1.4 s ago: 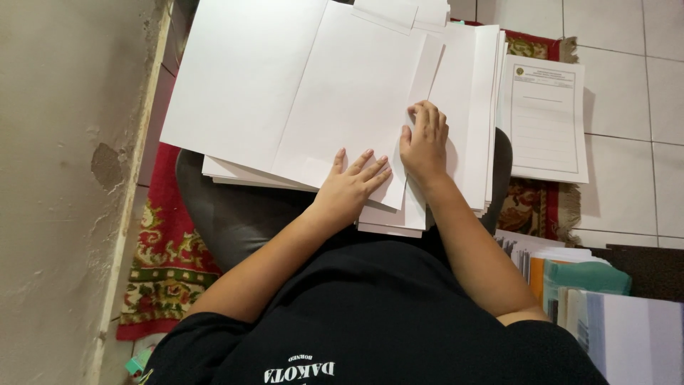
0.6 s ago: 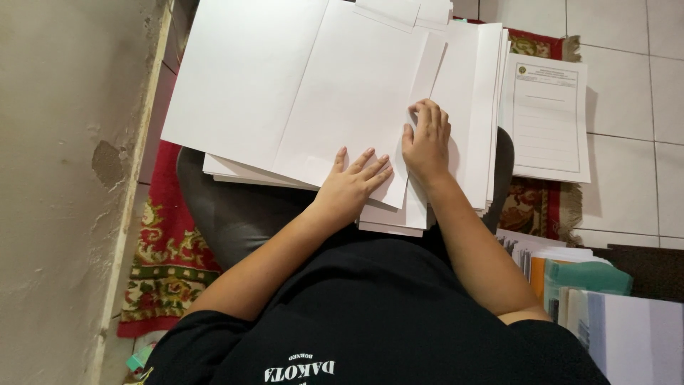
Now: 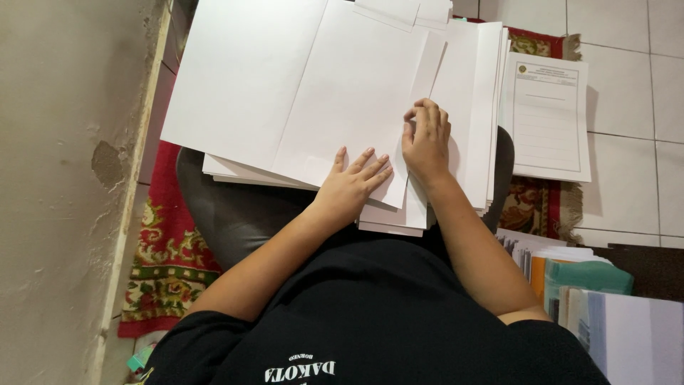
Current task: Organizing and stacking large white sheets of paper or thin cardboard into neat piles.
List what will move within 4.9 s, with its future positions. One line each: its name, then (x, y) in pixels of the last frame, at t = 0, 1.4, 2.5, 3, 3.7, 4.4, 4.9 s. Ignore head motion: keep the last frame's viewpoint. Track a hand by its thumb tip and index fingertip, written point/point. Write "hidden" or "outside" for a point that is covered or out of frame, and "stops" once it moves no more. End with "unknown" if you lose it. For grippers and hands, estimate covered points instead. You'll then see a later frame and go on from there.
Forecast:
right hand: (407, 127)/(407, 120) (405, 160)/(407, 137) (425, 69)/(443, 41) (408, 135)/(424, 103) (420, 98)/(432, 65) (428, 77)/(450, 48) (407, 109)/(425, 79)

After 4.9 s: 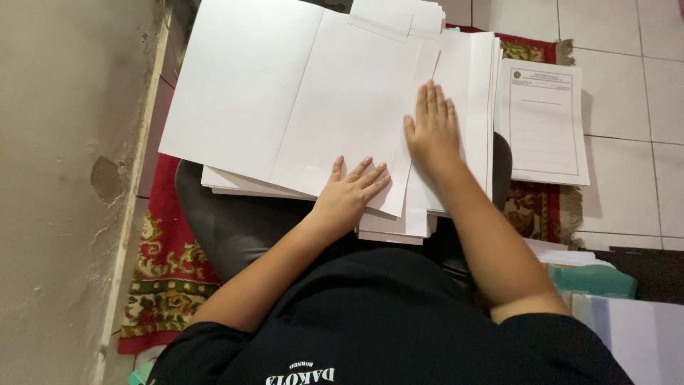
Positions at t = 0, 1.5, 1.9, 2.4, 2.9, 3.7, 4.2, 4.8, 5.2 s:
white card folder with printed cover: (306, 101) (309, 104) (310, 104) (307, 103) (307, 104) (307, 103) (310, 111) (400, 170) (370, 126)
left hand: (356, 203)/(389, 177) (367, 201)/(387, 179) (366, 201)/(389, 181) (366, 200)/(388, 180) (367, 200)/(388, 180) (357, 204)/(391, 180) (354, 209)/(388, 188) (315, 222)/(332, 209) (278, 88)/(274, 65)
right hand: (405, 118)/(423, 88) (415, 86)/(425, 58) (426, 75)/(420, 61) (422, 71)/(422, 60) (423, 70)/(425, 56) (392, 117)/(403, 86) (446, 67)/(485, 43) (531, 152)/(533, 118) (446, 131)/(471, 109)

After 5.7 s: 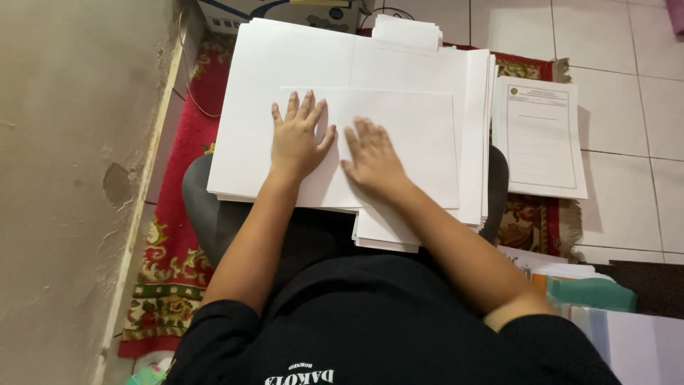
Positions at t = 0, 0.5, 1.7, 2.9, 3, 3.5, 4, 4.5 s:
left hand: (333, 128)/(324, 104) (331, 126)/(317, 99) (321, 124)/(306, 98) (315, 122)/(295, 94) stops
right hand: (342, 163)/(348, 130) (416, 135)/(440, 109) (420, 141)/(445, 116) (431, 150)/(454, 120) (434, 163)/(455, 132) (339, 132)/(358, 93) (422, 115)/(449, 90) (394, 134)/(418, 105)

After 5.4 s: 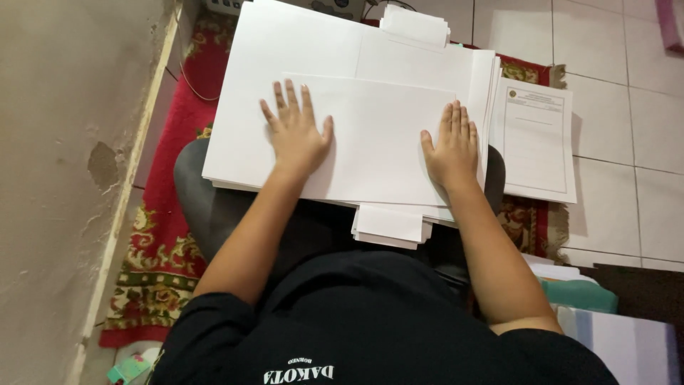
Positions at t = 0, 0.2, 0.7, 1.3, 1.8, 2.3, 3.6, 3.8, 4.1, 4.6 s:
left hand: (329, 119)/(303, 89) (344, 138)/(324, 107) (331, 105)/(319, 74) (309, 122)/(284, 91) (350, 108)/(345, 81) (357, 104)/(351, 76) (307, 96)/(298, 69) (314, 94)/(301, 69) (345, 99)/(340, 75) (310, 124)/(302, 97)
right hand: (423, 133)/(448, 108) (422, 135)/(447, 111) (336, 118)/(342, 83) (431, 149)/(450, 120) (354, 117)/(364, 83) (361, 107)/(375, 73) (412, 109)/(437, 84) (406, 127)/(432, 101) (355, 112)/(372, 79) (424, 133)/(446, 108)

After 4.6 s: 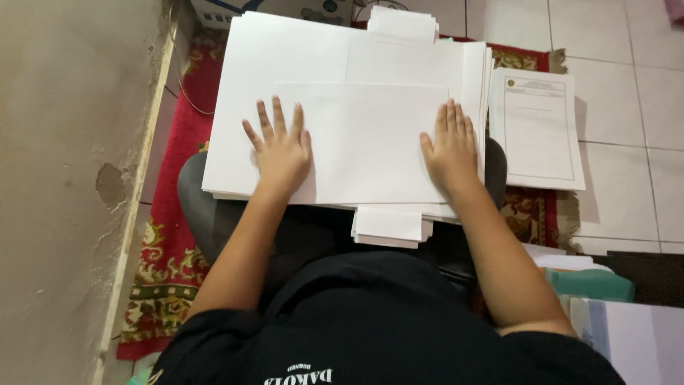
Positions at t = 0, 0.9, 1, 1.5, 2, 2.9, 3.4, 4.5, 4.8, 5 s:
white card folder with printed cover: (361, 142) (362, 138) (365, 142) (364, 143) (365, 141) (363, 142) (366, 155) (524, 114) (585, 123) (562, 123)
left hand: (306, 133)/(298, 107) (307, 146)/(290, 116) (336, 144)/(330, 115) (303, 144)/(295, 115) (320, 143)/(305, 116) (325, 169)/(317, 140) (342, 197)/(318, 158) (449, 138)/(449, 106) (430, 145)/(431, 119) (429, 142)/(432, 115)
right hand: (422, 134)/(443, 108) (390, 128)/(419, 99) (356, 139)/(378, 104) (403, 144)/(430, 114) (406, 149)/(434, 118) (431, 188)/(452, 161) (457, 171)/(457, 153) (531, 194)/(534, 189) (555, 182)/(560, 184) (546, 181)/(549, 180)

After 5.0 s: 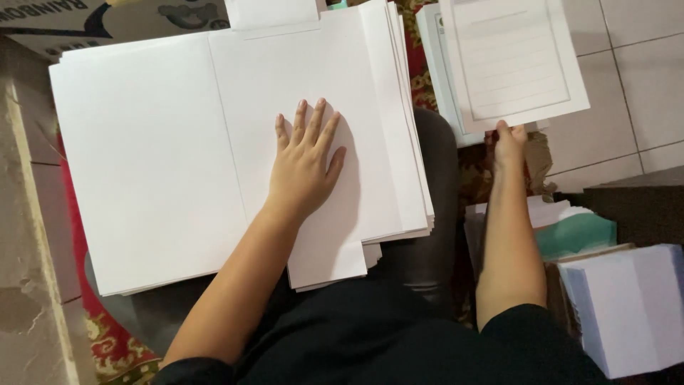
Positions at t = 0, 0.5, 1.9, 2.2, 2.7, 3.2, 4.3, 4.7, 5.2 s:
white card folder with printed cover: (509, 48) (489, 67) (481, 79) stops
white card folder with flaps: (237, 148) (237, 148) (237, 148) (243, 150) (233, 165) (245, 148) (244, 135) stops
left hand: (342, 151)/(337, 114) (342, 154)/(337, 116) (337, 175)/(338, 139) (292, 212)/(289, 178) (258, 218)/(265, 212) (281, 213)/(280, 179) (274, 210)/(270, 172) (285, 214)/(280, 174) (287, 212)/(276, 172)
right hand: (503, 120)/(506, 118) (490, 134)/(499, 134) (493, 146)/(499, 142) (348, 258)/(338, 242) (331, 236)/(335, 237) (296, 213)/(286, 188) (288, 206)/(285, 161) (292, 195)/(287, 155) (301, 194)/(306, 152)

